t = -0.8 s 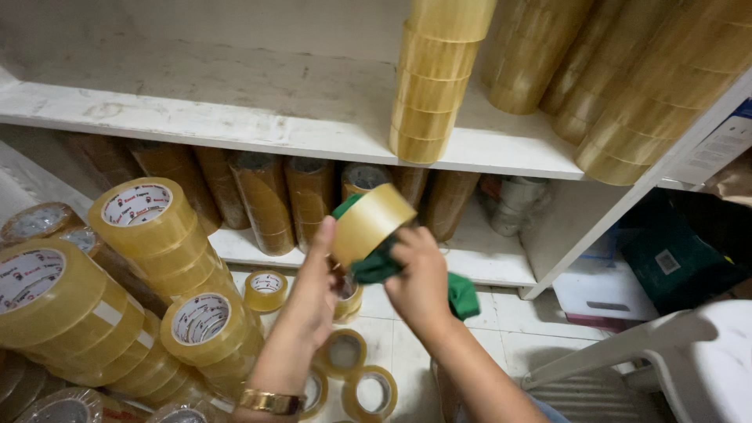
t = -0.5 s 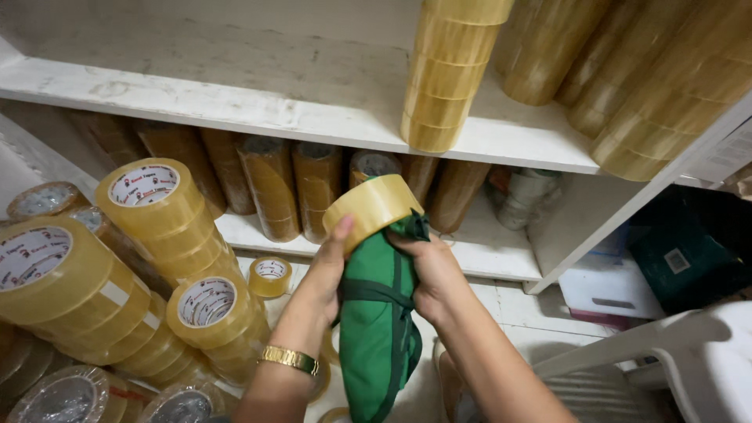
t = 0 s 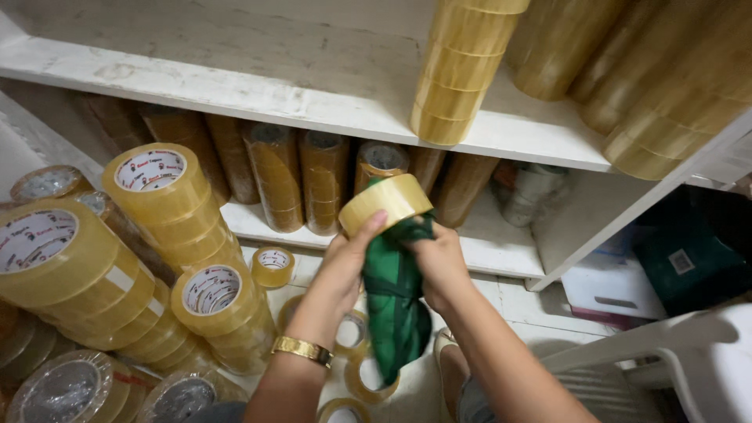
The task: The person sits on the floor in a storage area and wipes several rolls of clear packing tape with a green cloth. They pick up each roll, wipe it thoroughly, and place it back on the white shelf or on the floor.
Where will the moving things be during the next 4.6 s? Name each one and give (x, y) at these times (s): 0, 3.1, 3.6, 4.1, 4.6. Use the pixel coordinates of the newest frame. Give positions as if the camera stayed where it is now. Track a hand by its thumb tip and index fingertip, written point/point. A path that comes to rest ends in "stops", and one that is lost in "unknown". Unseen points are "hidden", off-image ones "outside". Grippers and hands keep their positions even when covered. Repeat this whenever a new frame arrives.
green cloth: (396, 294) hidden hidden (403, 207) (410, 216)
clear packing tape roll: (385, 206) outside stops
left hand: (397, 216)/(380, 225) (518, 19)/outside (514, 15)/outside (478, 59)/(427, 35) (407, 245)/(405, 242)

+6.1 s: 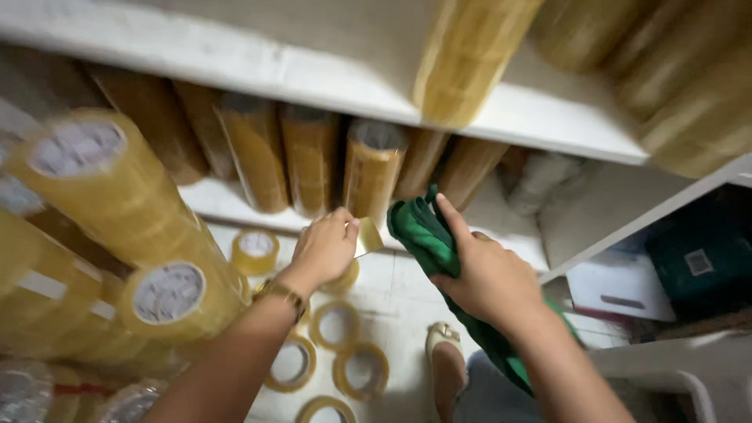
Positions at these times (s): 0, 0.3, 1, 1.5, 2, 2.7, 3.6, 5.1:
green cloth: (441, 258) (386, 226) (395, 203) (392, 234) (390, 244) (350, 226) (364, 220) (393, 314)
clear packing tape roll: (360, 236) (345, 247) (349, 238) (341, 237) (337, 236) (303, 236) (316, 240) (353, 219)
left hand: (354, 228)/(353, 234) (330, 252)/(332, 233) (294, 207)/(318, 233) (283, 201)/(308, 238) (283, 204)/(304, 240) (295, 219)/(304, 234) (288, 201)/(303, 237) (310, 198)/(320, 207)
right hand: (438, 290)/(444, 205) (410, 262)/(384, 197) (399, 260)/(383, 201) (393, 267)/(387, 207) (394, 274)/(383, 220) (370, 279)/(330, 228) (384, 273)/(357, 210) (377, 264)/(388, 232)

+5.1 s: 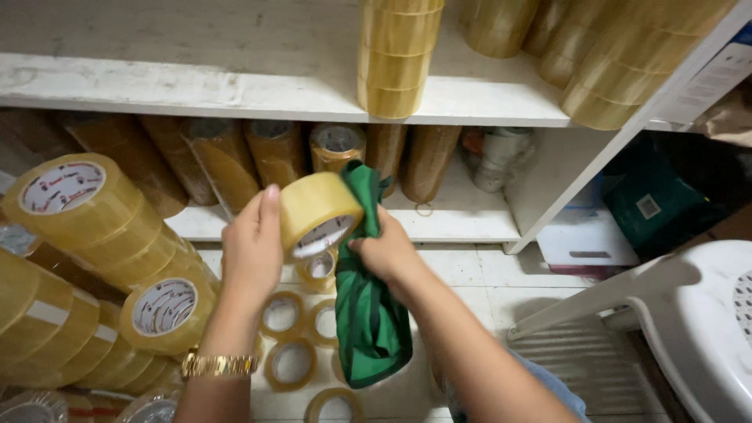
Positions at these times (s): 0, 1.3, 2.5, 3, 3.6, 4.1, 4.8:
green cloth: (368, 294) (302, 205) (337, 204) (338, 201) (348, 306) (304, 214) (362, 261)
clear packing tape roll: (317, 215) hidden (293, 224) (296, 225) (297, 219) (301, 221) (307, 225)
left hand: (272, 202)/(285, 209) (257, 216)/(269, 232) (258, 224)/(273, 229) (258, 226)/(273, 234) (249, 197)/(274, 207) (261, 220)/(278, 231) (268, 213)/(274, 242)
right hand: (346, 252)/(352, 223) (337, 249)/(295, 214) (342, 253)/(331, 200) (347, 251)/(330, 199) (332, 261)/(335, 233) (342, 259)/(299, 224) (346, 253)/(342, 209)

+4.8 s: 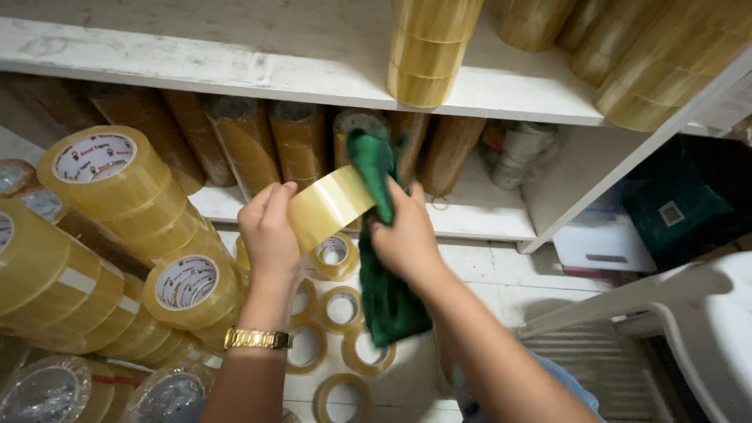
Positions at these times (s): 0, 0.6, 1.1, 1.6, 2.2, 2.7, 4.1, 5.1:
green cloth: (383, 247) (368, 218) (358, 207) (328, 212) (330, 212) (394, 267) (383, 207) (319, 214)
clear packing tape roll: (331, 207) (319, 203) (299, 200) (277, 199) (280, 198) (331, 195) (322, 196) (290, 171)
left hand: (294, 192)/(298, 221) (290, 176)/(305, 190) (254, 166)/(288, 186) (238, 173)/(269, 188) (238, 180)/(272, 190) (254, 179)/(289, 178) (273, 158)/(304, 180) (265, 153)/(301, 174)
right hand: (368, 238)/(365, 194) (365, 239)/(367, 191) (373, 253)/(361, 207) (360, 268)/(334, 223) (377, 263)/(338, 217) (377, 229)/(376, 199) (389, 234)/(382, 181) (354, 265)/(331, 219)

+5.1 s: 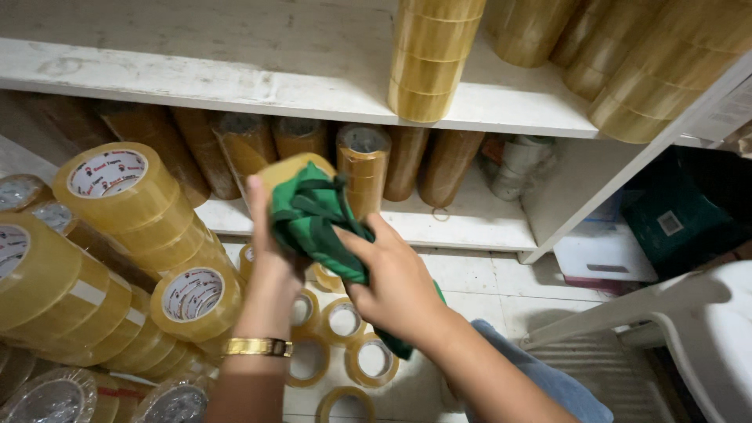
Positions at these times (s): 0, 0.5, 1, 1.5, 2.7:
green cloth: (320, 229) (366, 200) (393, 249) (377, 257) (380, 266)
clear packing tape roll: (291, 188) (320, 208) (322, 208) (346, 185) (363, 181)
left hand: (267, 171)/(302, 190) (298, 165)/(312, 195) (314, 186)/(318, 207) (305, 180)/(294, 176) (322, 184)/(341, 194)
right hand: (354, 279)/(332, 234) (373, 259)/(364, 211) (372, 270)/(353, 253) (355, 249)/(355, 225) (366, 232)/(371, 212)

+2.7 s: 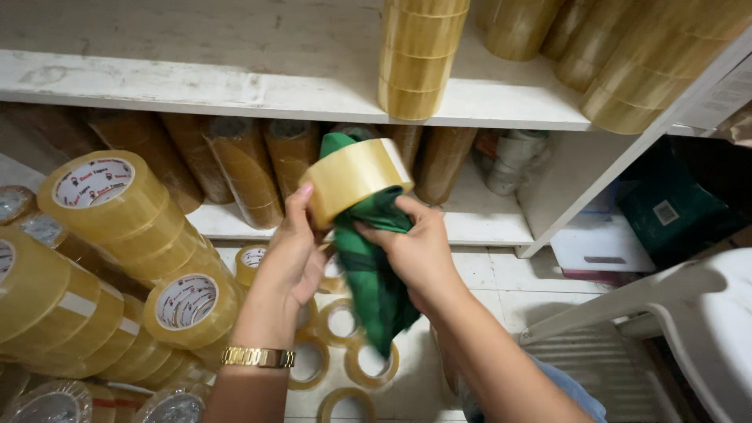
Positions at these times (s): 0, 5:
clear packing tape roll: (356, 180) outside
stack of clear tape rolls: (418, 56) outside
left hand: (314, 184)/(335, 193) (550, 88)/(502, 74)

